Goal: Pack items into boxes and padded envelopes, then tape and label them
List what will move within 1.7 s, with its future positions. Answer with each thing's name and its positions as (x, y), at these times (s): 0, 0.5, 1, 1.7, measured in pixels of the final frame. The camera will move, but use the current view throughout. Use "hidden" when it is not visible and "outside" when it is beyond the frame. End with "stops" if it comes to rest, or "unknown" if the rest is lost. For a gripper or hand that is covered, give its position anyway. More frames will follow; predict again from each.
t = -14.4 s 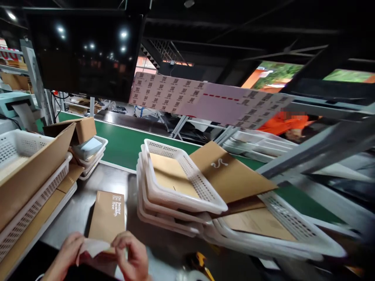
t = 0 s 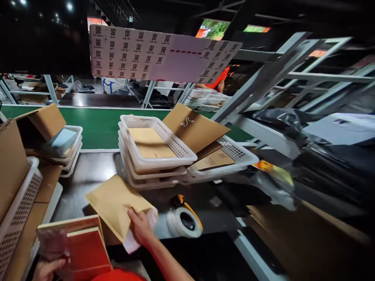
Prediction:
tan padded envelope: hidden (107, 192) (107, 192) (104, 200)
stack of kraft-cover notebooks: (76, 248) (106, 245) (123, 233) (143, 246)
white paper label slip: hidden hidden (96, 196) (68, 221)

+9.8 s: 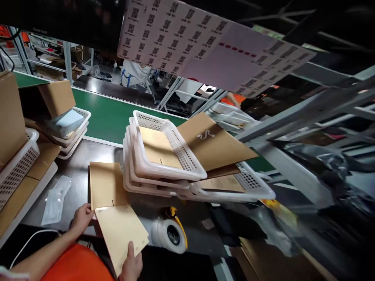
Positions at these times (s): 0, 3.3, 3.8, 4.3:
tan padded envelope: (108, 186) hidden (99, 200) (98, 205)
stack of kraft-cover notebooks: (122, 234) hidden (99, 231) (101, 238)

